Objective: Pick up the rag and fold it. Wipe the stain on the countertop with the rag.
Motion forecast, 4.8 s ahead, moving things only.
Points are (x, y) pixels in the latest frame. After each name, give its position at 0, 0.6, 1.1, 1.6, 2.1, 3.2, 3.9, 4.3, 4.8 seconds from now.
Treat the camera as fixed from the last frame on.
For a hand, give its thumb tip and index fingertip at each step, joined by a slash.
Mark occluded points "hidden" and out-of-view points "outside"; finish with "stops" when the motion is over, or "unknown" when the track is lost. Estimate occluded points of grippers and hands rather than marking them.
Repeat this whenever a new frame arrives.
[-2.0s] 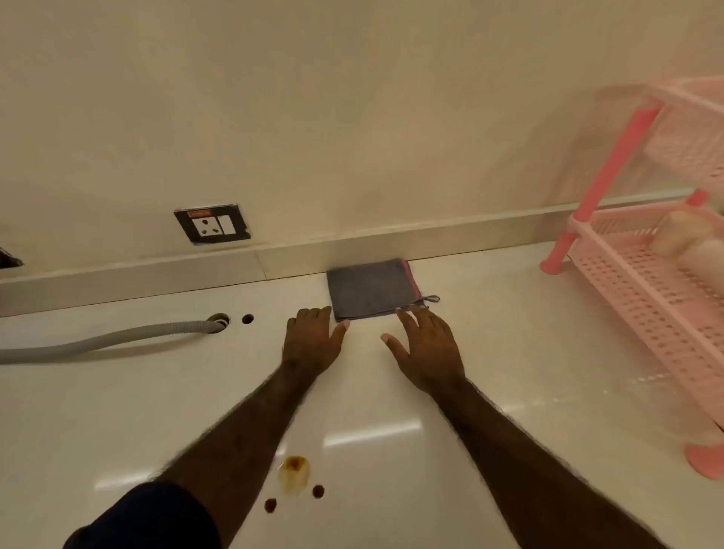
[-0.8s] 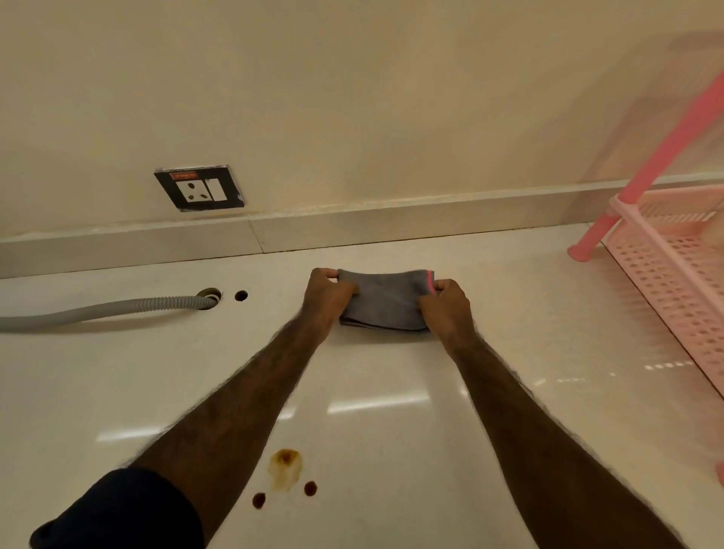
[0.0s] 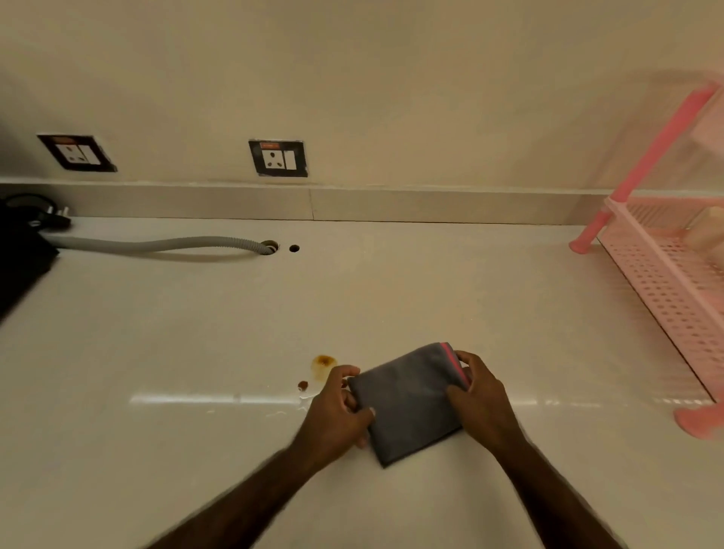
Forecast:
gray rag with pink trim: (409, 402) (414, 408) (383, 413) (343, 417) (328, 398) (272, 416) (268, 398) (283, 443) (291, 369)
left hand: (372, 412)/(361, 375) (246, 392)/(234, 374) (191, 412)/(163, 388) (191, 410)/(163, 387) (190, 410)/(162, 385) (183, 412)/(164, 387) (184, 412)/(160, 387) (148, 428)/(119, 403) (146, 428)/(118, 402)
right hand: (452, 390)/(455, 355) (390, 390)/(428, 365) (354, 417)/(383, 368) (315, 430)/(339, 371) (302, 426)/(319, 361) (246, 427)/(261, 374) (248, 405)/(267, 355) (250, 459)/(267, 397) (266, 372)/(293, 332)

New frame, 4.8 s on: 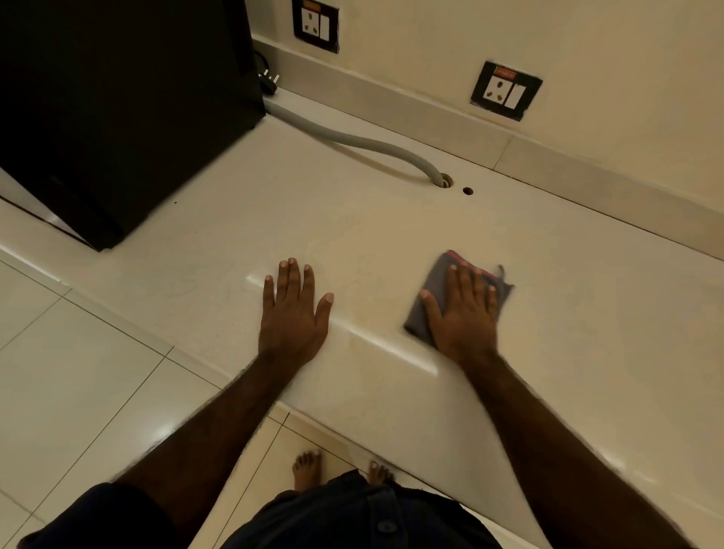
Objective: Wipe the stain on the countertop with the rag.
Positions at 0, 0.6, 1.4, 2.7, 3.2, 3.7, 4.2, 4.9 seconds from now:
gray rag with pink trim: (457, 303) (402, 312) (416, 351) (387, 310) (411, 370) (425, 297) (363, 337) (385, 330)
left hand: (327, 295)/(304, 264) (332, 296)/(304, 264) (332, 296)/(304, 263) (327, 296)/(304, 266) (327, 296)/(304, 267) (325, 295)/(302, 264) (304, 301)/(284, 273) (314, 303)/(286, 274)
right hand: (431, 296)/(457, 271) (369, 312)/(392, 273) (385, 355)/(402, 308) (358, 301)/(389, 269) (375, 365)/(405, 324) (397, 298)/(421, 266) (327, 348)/(339, 298) (348, 343)/(354, 294)

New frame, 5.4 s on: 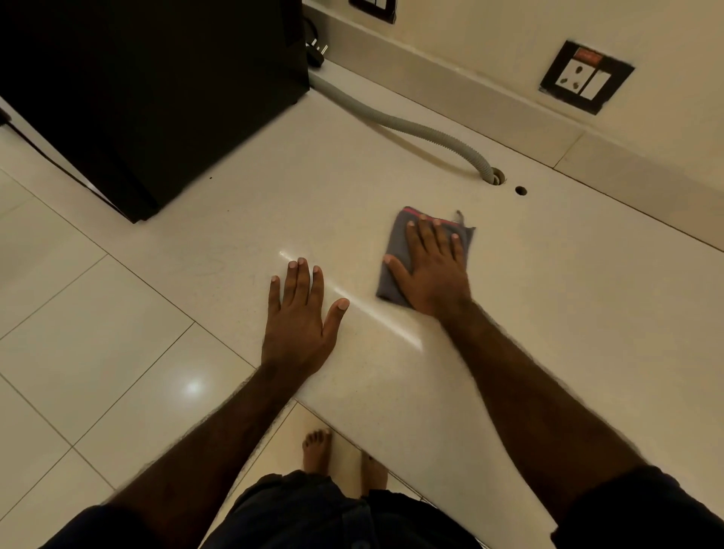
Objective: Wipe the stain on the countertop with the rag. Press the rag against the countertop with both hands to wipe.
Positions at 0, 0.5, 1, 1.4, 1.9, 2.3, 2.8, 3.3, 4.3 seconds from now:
gray rag with pink trim: (424, 260) (467, 364) (474, 371) (527, 376) (573, 430) (577, 378) (496, 367) (422, 362) (518, 334)
left hand: (340, 301)/(313, 265) (346, 305)/(315, 267) (453, 381)/(448, 335) (507, 390)/(516, 343) (563, 444)/(550, 387) (569, 376)/(557, 331) (486, 375)/(470, 328) (409, 375)/(390, 329) (510, 345)/(504, 298)
right hand: (393, 259)/(418, 228) (430, 345)/(474, 323) (461, 356)/(470, 315) (530, 366)/(555, 332) (590, 446)/(605, 404) (583, 382)/(604, 351) (501, 377)/(521, 340) (426, 368)/(434, 324) (525, 348)/(547, 318)

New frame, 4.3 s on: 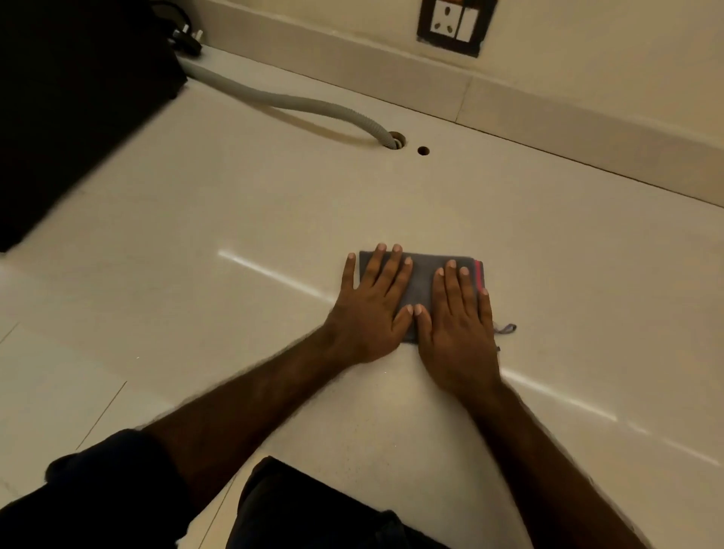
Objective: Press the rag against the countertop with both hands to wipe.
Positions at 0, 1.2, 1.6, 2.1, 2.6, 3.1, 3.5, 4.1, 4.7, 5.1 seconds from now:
gray rag with pink trim: (422, 298) (368, 228) (334, 304) (412, 281) (496, 356) (513, 388) (387, 351) (285, 376) (288, 265) (414, 347)
left hand: (415, 311)/(406, 264) (352, 238)/(343, 201) (323, 319)/(299, 275) (403, 290)/(385, 247) (488, 362)/(478, 306) (505, 398)/(494, 335) (373, 366)/(354, 313) (277, 396)/(245, 349) (281, 277)/(261, 237) (400, 355)/(400, 295)
right hand: (427, 312)/(450, 276) (364, 238)/(383, 205) (336, 319)/(357, 276) (419, 295)/(441, 259) (507, 366)/(535, 333) (522, 408)/(552, 373) (390, 367)/(415, 324) (290, 394)/(309, 341) (296, 279)/(314, 240) (412, 367)/(448, 332)

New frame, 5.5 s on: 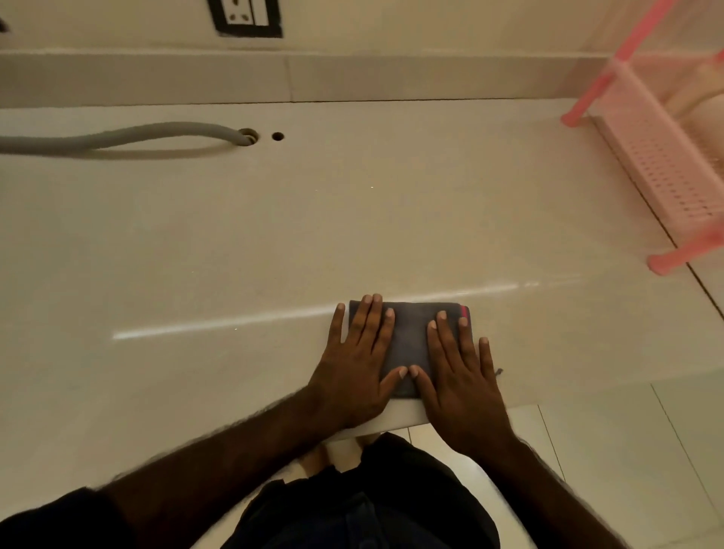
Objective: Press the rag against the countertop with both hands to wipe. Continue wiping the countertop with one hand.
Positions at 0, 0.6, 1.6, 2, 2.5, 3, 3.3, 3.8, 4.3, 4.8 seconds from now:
gray rag with pink trim: (411, 349) (448, 315) (447, 260) (513, 290) (462, 315) (426, 257) (458, 277) (395, 259) (365, 243) (352, 243)
left hand: (405, 365)/(386, 310) (438, 326)/(426, 285) (361, 277)/(339, 240) (360, 276)/(337, 240) (361, 275)/(337, 240) (361, 276)/(337, 240) (360, 277)/(332, 238) (262, 284)/(231, 259) (254, 287)/(219, 263) (256, 288)/(219, 263)
right hand: (418, 369)/(436, 324) (451, 323)/(467, 290) (415, 264)/(440, 229) (483, 289)/(512, 255) (436, 322)/(452, 272) (395, 267)/(413, 223) (436, 289)/(447, 240) (357, 270)/(376, 228) (326, 265)/(339, 218) (318, 262)/(332, 214)

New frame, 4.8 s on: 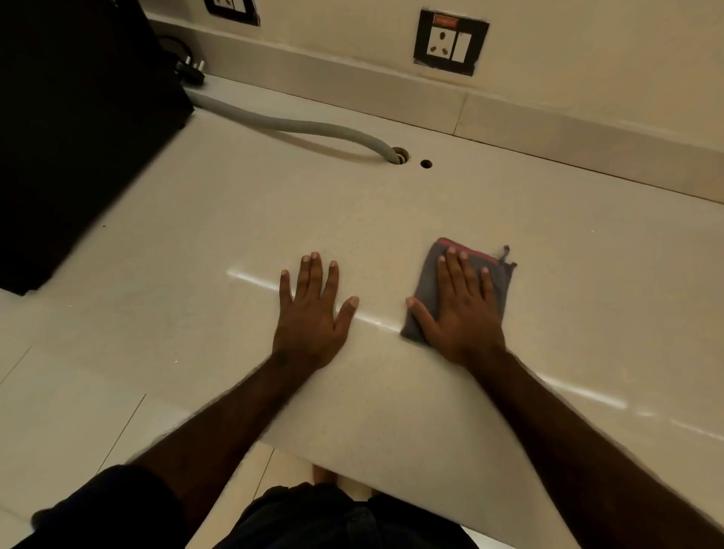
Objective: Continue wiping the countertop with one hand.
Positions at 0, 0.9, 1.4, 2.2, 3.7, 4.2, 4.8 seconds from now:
gray rag with pink trim: (458, 295) (418, 290) (377, 352) (349, 242) (282, 350) (356, 290) (486, 393)
left hand: (351, 299)/(330, 262) (332, 294)/(309, 263) (302, 295)/(280, 267) (298, 294)/(276, 265) (266, 383)/(241, 347) (336, 307)/(323, 270) (456, 388)/(470, 336)
right hand: (417, 300)/(449, 258) (388, 296)/(409, 256) (336, 366)/(354, 314) (310, 254)/(335, 215) (270, 360)/(267, 317) (347, 291)/(351, 256) (474, 402)/(513, 368)

